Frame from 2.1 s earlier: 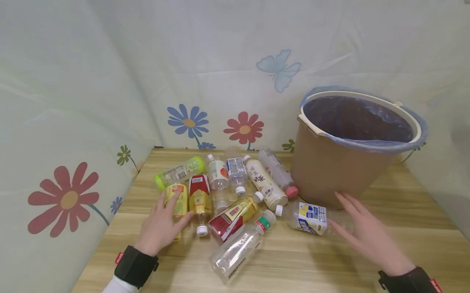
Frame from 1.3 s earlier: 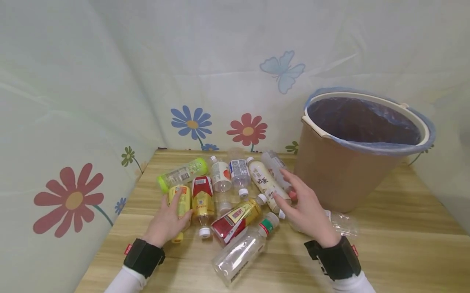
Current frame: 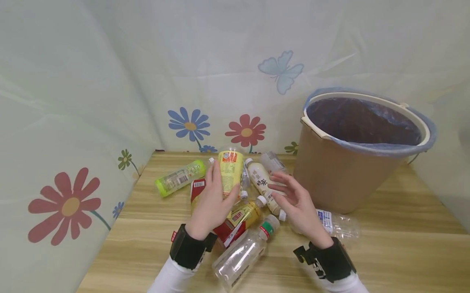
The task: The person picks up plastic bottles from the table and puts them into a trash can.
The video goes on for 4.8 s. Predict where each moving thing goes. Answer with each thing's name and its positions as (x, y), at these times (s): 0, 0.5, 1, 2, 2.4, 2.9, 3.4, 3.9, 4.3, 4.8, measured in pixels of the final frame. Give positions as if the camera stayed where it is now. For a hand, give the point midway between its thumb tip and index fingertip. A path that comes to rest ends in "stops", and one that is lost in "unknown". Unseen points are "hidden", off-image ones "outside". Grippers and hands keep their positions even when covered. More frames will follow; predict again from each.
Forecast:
yellow-label bottle with yellow cap: (230, 174) (250, 180) (259, 186) (273, 189) (281, 183) (286, 151) (331, 91) (347, 100) hidden hidden
left hand: (231, 171) (249, 176) (258, 180) (259, 182) (251, 182) (250, 181) (245, 183) (246, 187) (244, 190) (243, 191)
right hand: (275, 183) (272, 181) (274, 179) (278, 179) (284, 174) (289, 142) (335, 85) (350, 96) (345, 105) (332, 120)

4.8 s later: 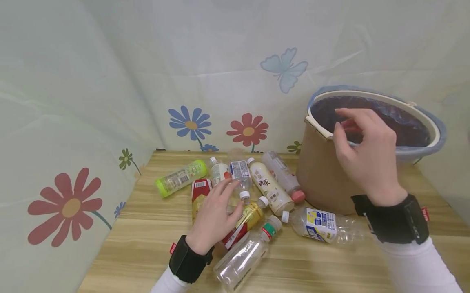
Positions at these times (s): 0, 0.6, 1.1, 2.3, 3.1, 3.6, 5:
red and gold label bottle: (244, 222) (244, 222) (244, 219) (247, 219) (247, 214) (246, 191) (266, 192)
left hand: (245, 192) (244, 203) (246, 213) (248, 219) (245, 209) (245, 190) (255, 194)
right hand: (338, 120) (293, 178) (286, 183) (284, 185) (287, 183) (286, 181) (274, 181)

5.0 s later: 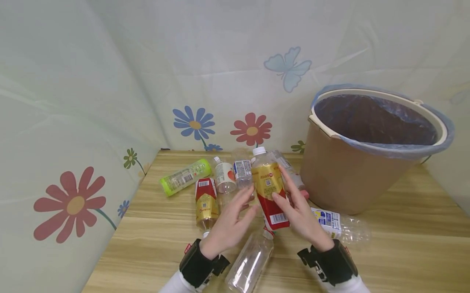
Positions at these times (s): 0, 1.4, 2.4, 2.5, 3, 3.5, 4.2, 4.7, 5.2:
red and gold label bottle: (269, 190) (278, 186) (302, 121) (314, 107) (355, 92) (362, 101) hidden hidden hidden
left hand: (259, 193) (253, 188) (258, 181) (259, 181) (260, 182) (260, 183) (256, 182) (255, 190) (264, 211)
right hand: (278, 179) (282, 180) (304, 118) (314, 106) (352, 88) (355, 100) (349, 110) (315, 154) (299, 184)

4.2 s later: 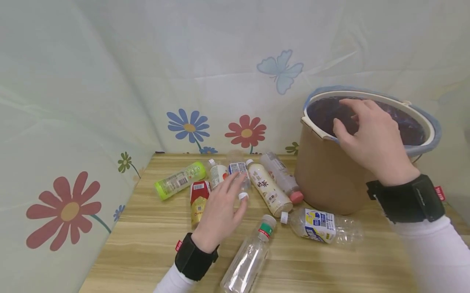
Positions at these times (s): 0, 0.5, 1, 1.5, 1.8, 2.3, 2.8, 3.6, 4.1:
clear bottle with green neck band: (248, 259) (248, 259) (248, 259) (251, 259) (256, 255) (247, 253) (243, 250) (243, 242) (244, 242)
left hand: (250, 184) (250, 192) (259, 212) (269, 233) (273, 244) (263, 244) (258, 249) (249, 245) (257, 244)
right hand: (340, 112) (307, 156) (292, 185) (290, 188) stops

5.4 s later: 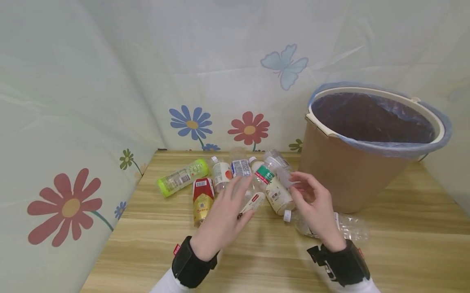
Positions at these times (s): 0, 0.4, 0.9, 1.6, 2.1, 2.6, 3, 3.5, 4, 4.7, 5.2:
clear bottle with green neck band: (252, 192) (260, 175) (263, 179) (274, 190) (279, 195) (284, 194) (287, 188) (287, 167) (330, 108) (377, 95) hidden
left hand: (257, 192) (261, 172) (264, 174) (264, 178) (268, 183) (264, 182) (258, 180) stops
right hand: (292, 180) (285, 177) (281, 177) (280, 178) (278, 179) (283, 178) (284, 171) (281, 154) (322, 88) (369, 85) (368, 101)

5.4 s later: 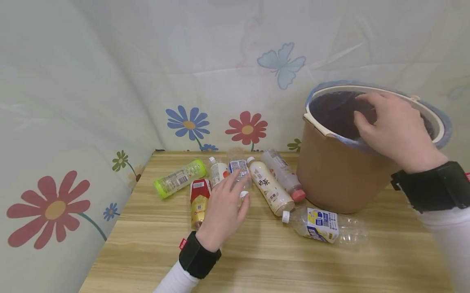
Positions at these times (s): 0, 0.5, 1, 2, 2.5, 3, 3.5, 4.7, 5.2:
red and gold label bottle: (200, 206) (200, 206) (200, 206) (201, 208) (201, 209) (200, 206) (205, 198) (243, 203) (256, 201)
left hand: (252, 184) (238, 179) (221, 184) (214, 190) (215, 193) (214, 190) (220, 183) (245, 182) (247, 185)
right hand: (357, 108) (316, 143) (290, 180) (271, 189) (270, 191) (267, 193) (265, 192) (262, 187) (268, 184)

